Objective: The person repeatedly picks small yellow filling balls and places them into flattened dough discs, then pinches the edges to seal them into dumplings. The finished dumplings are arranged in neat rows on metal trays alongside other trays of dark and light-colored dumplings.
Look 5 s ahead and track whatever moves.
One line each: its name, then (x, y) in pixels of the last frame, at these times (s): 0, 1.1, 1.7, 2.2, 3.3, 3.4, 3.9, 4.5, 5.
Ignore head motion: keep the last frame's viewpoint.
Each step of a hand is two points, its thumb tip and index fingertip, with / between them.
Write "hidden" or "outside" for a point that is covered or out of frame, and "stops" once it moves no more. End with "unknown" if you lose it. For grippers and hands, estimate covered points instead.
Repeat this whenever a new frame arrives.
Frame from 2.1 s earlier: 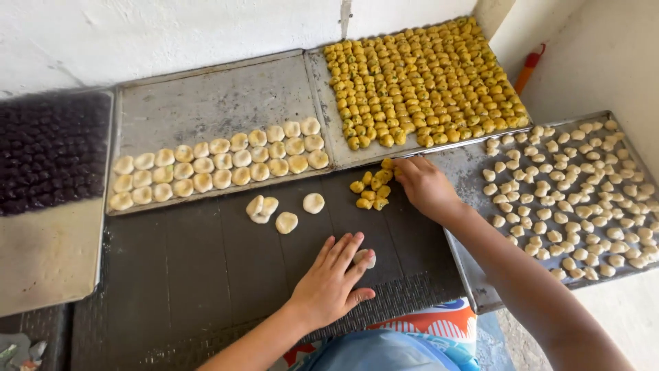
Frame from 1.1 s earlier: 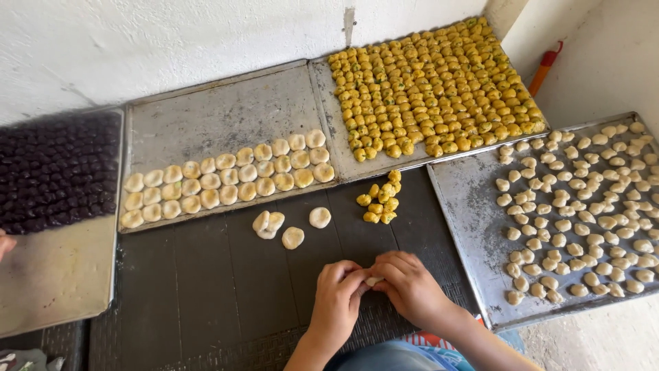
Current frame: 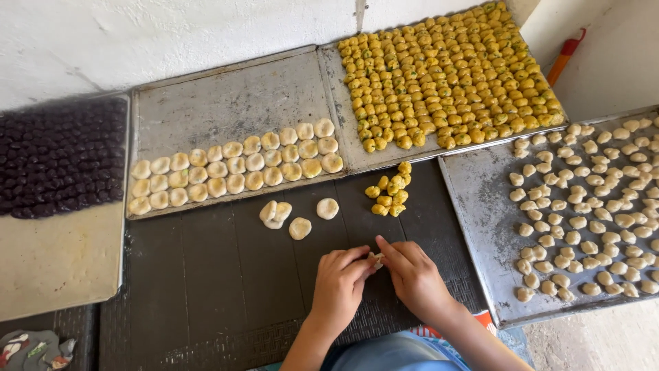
pale dough disc / dumpling: (377, 260) (376, 265) (319, 248) (280, 236) stops
pale dough piece / dumpling: hidden hidden hidden (386, 256) (386, 258) (389, 257) (385, 265) (385, 256) (371, 262)
yellow filling ball: (405, 168) (405, 168) (405, 168) (405, 168) (406, 242) (391, 255) hidden hidden hidden
left hand: (374, 268)/(377, 261) (361, 258)/(366, 250) (327, 252)/(324, 251) (395, 295)/(382, 253) (380, 262)/(380, 247) (380, 257)/(379, 251) (379, 270)/(381, 259) (388, 268)/(381, 250) (372, 265)/(374, 261)
right hand: (390, 260)/(377, 242) (369, 268)/(374, 244) (521, 226)/(519, 219) (389, 286)/(388, 260) (407, 247)/(403, 228) (395, 258)/(392, 248) (390, 265)/(384, 255) (385, 256)/(380, 253) (385, 264)/(375, 244)

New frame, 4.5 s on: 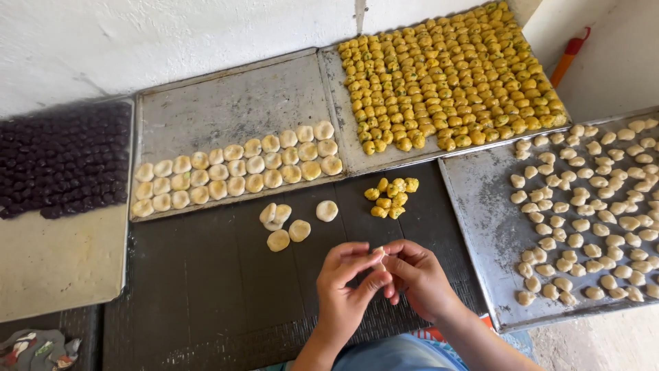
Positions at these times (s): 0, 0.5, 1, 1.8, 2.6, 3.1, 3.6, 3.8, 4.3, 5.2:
pale dough piece / dumpling: (380, 262) (369, 267) (372, 273) (361, 278) (255, 250) stops
yellow filling ball: hidden hidden (412, 186) (412, 186) (412, 186) (401, 222) (389, 264) (382, 271) (385, 276) hidden
left hand: (383, 274)/(375, 256) (368, 270)/(370, 267) (373, 286)/(355, 245) (354, 282)/(352, 276) (391, 305)/(376, 257) (398, 310)/(392, 268) (378, 264)/(377, 266) (372, 263)/(373, 266) (380, 279)/(382, 268) (374, 279)/(379, 272)
right hand: (381, 262)/(377, 258) (381, 269)/(371, 250) (372, 275)/(370, 253) (520, 268)/(517, 251) (380, 298)/(381, 266) (413, 194)/(402, 164) (389, 273)/(386, 258) (388, 282)/(385, 267) (387, 286)/(384, 266) (388, 270)/(376, 258)

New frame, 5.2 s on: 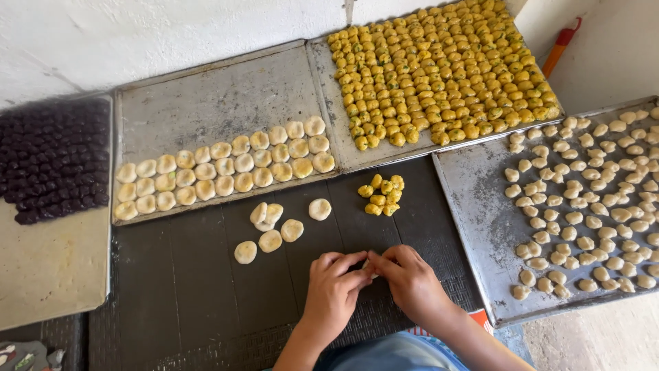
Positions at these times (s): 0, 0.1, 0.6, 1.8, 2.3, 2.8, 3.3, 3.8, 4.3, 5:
pale dough piece / dumpling: (370, 268) (370, 266) (374, 269) (215, 228) stops
pale dough piece / dumpling: hidden hidden hidden hidden (374, 264) (381, 266) (388, 268) (380, 264) stops
small dough scrap: hidden hidden hidden hidden hidden (338, 265) (309, 252) stops
yellow filling ball: hidden hidden hidden hidden (391, 206) (391, 206) (391, 206) (391, 206) (390, 205) (376, 268)
left hand: (370, 276)/(375, 269) (372, 268)/(370, 269) (344, 266)/(343, 258) (310, 262)/(303, 251) (376, 280)/(363, 245) (330, 275)/(336, 267) (341, 267)/(342, 253) (384, 297)/(373, 258) (383, 292)/(378, 256) (367, 264)/(370, 264)
right hand: (385, 267)/(372, 255) (392, 269)/(375, 249) (375, 268)/(376, 243) (497, 239)/(496, 233) (389, 253)/(377, 248) (416, 241)/(407, 238) (390, 270)/(382, 247) (379, 303)/(376, 264) (378, 211)/(390, 190) (380, 283)/(379, 270)

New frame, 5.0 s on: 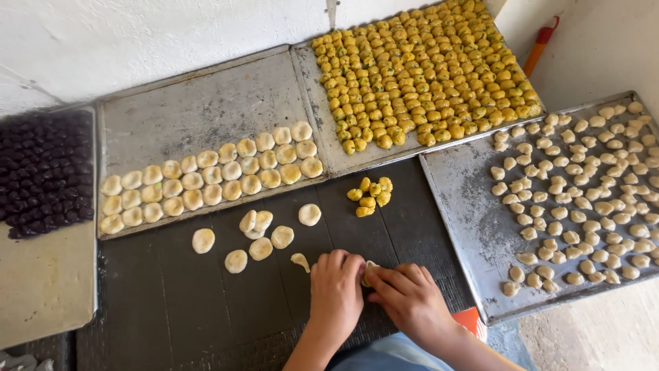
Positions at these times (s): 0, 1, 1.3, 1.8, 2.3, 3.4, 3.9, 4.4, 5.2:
pale dough piece / dumpling: (369, 272) (371, 268) (364, 277) (366, 278) (369, 279) (334, 204) stops
yellow filling ball: hidden hidden hidden hidden (385, 183) (385, 183) (385, 183) (380, 215) (372, 268)
left hand: (358, 269)/(362, 269) (376, 279)/(366, 261) (362, 284)/(361, 278) (359, 280)/(355, 281) (361, 294)/(350, 287) (351, 282)/(351, 263) (381, 299)/(365, 256) (383, 301)/(372, 259) (364, 263)/(366, 265)
right hand: (372, 288)/(370, 275) (375, 263)/(368, 261) (372, 281)/(362, 265) (374, 273)/(369, 261) (365, 280)/(370, 260) (368, 273)/(362, 260) (377, 297)/(371, 263) (397, 191)/(377, 171) (377, 284)/(372, 270)

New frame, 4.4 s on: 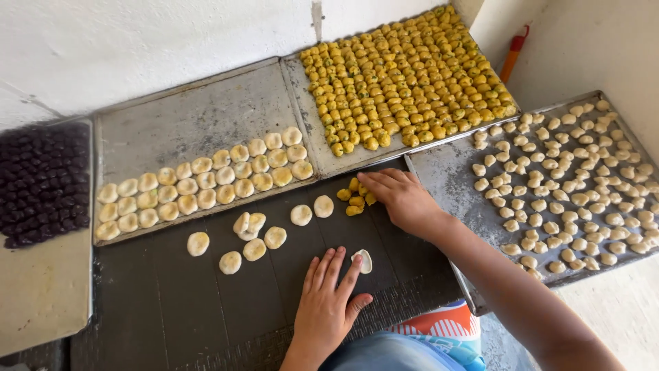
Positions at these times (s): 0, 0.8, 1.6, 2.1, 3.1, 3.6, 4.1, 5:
pale dough piece / dumpling: (362, 262) (362, 263) (355, 269) (347, 270) (351, 280) (354, 284) (351, 266) (239, 305)
yellow filling ball: (367, 214) (361, 265) (355, 272) hidden hidden hidden hidden hidden
left hand: (372, 297)/(360, 256) (353, 262)/(355, 264) (352, 281)/(351, 266) (349, 276)/(344, 263) (358, 295)/(338, 273) (347, 283)/(345, 267) (363, 275)/(344, 253) (247, 308)/(238, 299)
right hand: (383, 192)/(363, 173) (366, 281)/(360, 267) (369, 272)/(355, 256) (356, 268)/(345, 267) (351, 282)/(349, 260) (355, 257)/(352, 256) (366, 251)/(349, 245) (313, 203)/(308, 196)

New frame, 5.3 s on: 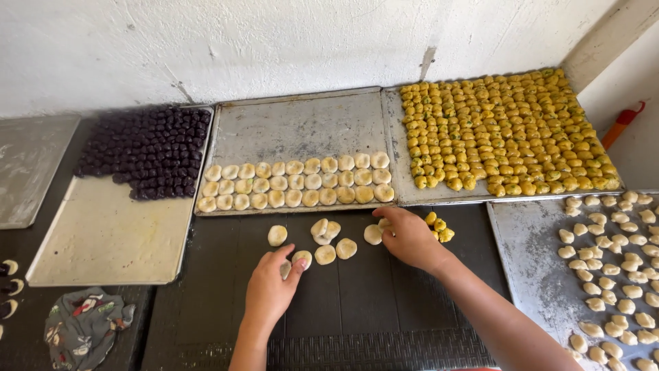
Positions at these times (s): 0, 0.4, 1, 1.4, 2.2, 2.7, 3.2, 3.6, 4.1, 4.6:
pale dough piece / dumpling: (302, 260) (315, 249) (363, 146) stops
pale dough piece / dumpling: (386, 225) (386, 185) (386, 131) (380, 116) (376, 129) stops
pale dough piece / dumpling: (285, 269) (303, 243) (334, 161) (350, 119) (358, 130) stops
round pale dumpling: (374, 234) (372, 239) (378, 143) stops
round pale dumpling: (319, 228) (319, 228) (319, 228) (319, 228) (319, 228) (319, 228) (317, 228) (318, 230) (286, 236) (299, 243)
round pale dumpling: (332, 230) (332, 230) (332, 230) (332, 230) (332, 230) (332, 230) (332, 230) (331, 232) (338, 218) (343, 221)
left hand: (303, 263)/(294, 256) (321, 252)/(321, 236) (366, 146)/(365, 137) (356, 122)/(360, 110) (364, 131)/(363, 121) (368, 146)/(364, 128) (319, 220)/(323, 219) (321, 244)/(318, 225) (290, 238)/(289, 228) (333, 231)/(337, 220)
right hand: (387, 231)/(376, 216) (370, 238)/(374, 230) (374, 145)/(376, 134) (379, 123)/(370, 107) (374, 132)/(374, 124) (375, 131)/(373, 129) (343, 220)/(339, 216) (328, 234)/(331, 223) (341, 222)/(337, 210) (359, 250)/(356, 247)

